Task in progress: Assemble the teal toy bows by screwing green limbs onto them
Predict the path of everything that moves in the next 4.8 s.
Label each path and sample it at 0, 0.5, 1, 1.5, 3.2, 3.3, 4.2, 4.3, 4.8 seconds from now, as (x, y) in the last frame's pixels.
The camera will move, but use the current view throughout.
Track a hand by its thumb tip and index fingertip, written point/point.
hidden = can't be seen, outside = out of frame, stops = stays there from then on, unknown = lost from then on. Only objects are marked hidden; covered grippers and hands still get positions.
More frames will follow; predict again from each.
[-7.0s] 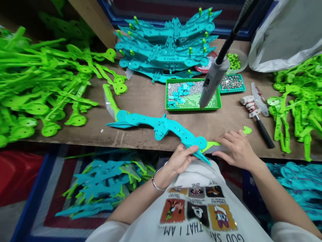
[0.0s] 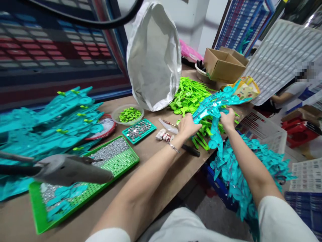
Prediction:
bunch of teal bow halves: (216, 106) (207, 87) (190, 102) (185, 109) stops
teal bow half shell: hidden hidden hidden (162, 145) (131, 205) (127, 209) (115, 217) (113, 219) (116, 217)
thin red and blue LED wire: hidden hidden hidden (147, 149) (115, 204) (114, 207) (126, 186) (123, 187) (104, 207)
left hand: (201, 125)/(193, 118) (196, 109)/(185, 105) (178, 115)/(169, 111) (145, 178)/(134, 175) outside outside (141, 187)/(140, 186) (139, 188)/(136, 188) (124, 237)/(99, 213)
right hand: (220, 112)/(223, 109) (210, 96)/(213, 92) (196, 108)/(201, 105) (188, 136)/(182, 116) (197, 104)/(198, 101) unknown

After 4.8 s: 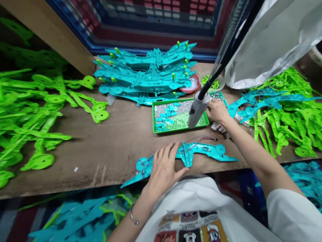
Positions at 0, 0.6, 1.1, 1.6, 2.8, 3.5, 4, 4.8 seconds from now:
teal bow half shell: (186, 152) (182, 154) (186, 151) (186, 151) (182, 152) (183, 153) (177, 155) (174, 158)
thin red and blue LED wire: (194, 143) (199, 142) (196, 142) (196, 142) (205, 143) (197, 164) (196, 164) (203, 163)
left hand: (187, 167)/(181, 143) (198, 148)/(202, 140) (200, 153)/(201, 151) (200, 160)/(207, 154) (201, 139)/(202, 134) (189, 167)/(193, 156) stops
right hand: (207, 108)/(206, 108) (212, 117)/(208, 116) (207, 153)/(201, 150) (207, 160)/(204, 156) (211, 146)/(213, 146) (203, 150)/(202, 150) (204, 148)/(203, 147) (210, 136)/(205, 134)

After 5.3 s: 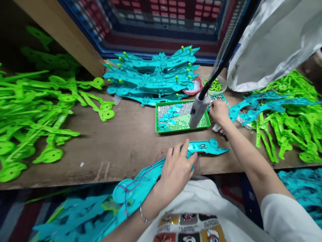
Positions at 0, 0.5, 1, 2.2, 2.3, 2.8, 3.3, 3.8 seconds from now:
teal bow half shell: (175, 157) (175, 159) (176, 158) (180, 150) stops
thin red and blue LED wire: (197, 163) (197, 164) (198, 164) (195, 155) (199, 153) (193, 151) (183, 147) (195, 154)
left hand: (191, 167)/(196, 154) (191, 169)/(196, 156) (191, 168)/(196, 155) (185, 166)/(182, 136) (182, 160)/(176, 136) (184, 151)/(186, 151) (168, 158)/(169, 158) (193, 162)/(195, 164)
right hand: (213, 106)/(212, 106) (214, 106)/(212, 104) (202, 146)/(201, 144) (202, 160)/(199, 159) (200, 158)/(200, 156) (197, 153)/(198, 151) (196, 157)/(198, 151) (194, 160)/(197, 153)

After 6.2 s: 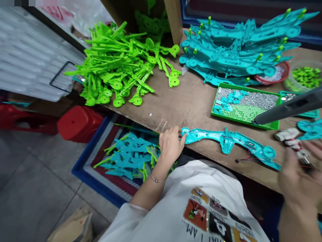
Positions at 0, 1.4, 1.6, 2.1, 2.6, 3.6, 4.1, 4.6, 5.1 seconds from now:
teal bow half shell: (227, 140) (234, 139) stops
thin red and blue LED wire: (247, 159) (251, 148) (226, 149) (236, 145) (235, 144) (233, 143) (232, 143) (233, 142) (234, 141)
left hand: (185, 134)/(182, 133) (213, 128)/(217, 120) (232, 143)/(236, 139) (236, 148)/(241, 149) (231, 144)/(238, 139) (230, 144)/(226, 145) (218, 141)/(218, 138) (222, 143)/(215, 137) (224, 142)/(222, 141)

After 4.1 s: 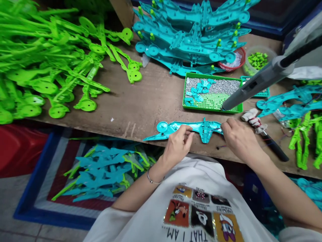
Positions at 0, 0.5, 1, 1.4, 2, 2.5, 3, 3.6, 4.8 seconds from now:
thin red and blue LED wire: (207, 132) (209, 131) (210, 130) (215, 131) (214, 134) (209, 132) (206, 135) stops
left hand: (193, 134)/(192, 131) (197, 135)/(190, 131) (198, 134)/(197, 134) (203, 129)/(201, 132) (205, 131)/(203, 134) (204, 134)/(204, 138) (203, 142)/(202, 136) (202, 134)/(200, 136) (196, 131)/(194, 134)
right hand: (229, 129)/(225, 131) (219, 128)/(217, 130) (219, 128)/(218, 130) (220, 129)/(218, 130) (218, 132)/(217, 133) (213, 131)/(212, 133) (211, 132)/(209, 134) (210, 136)/(208, 135) (211, 138)/(209, 137)

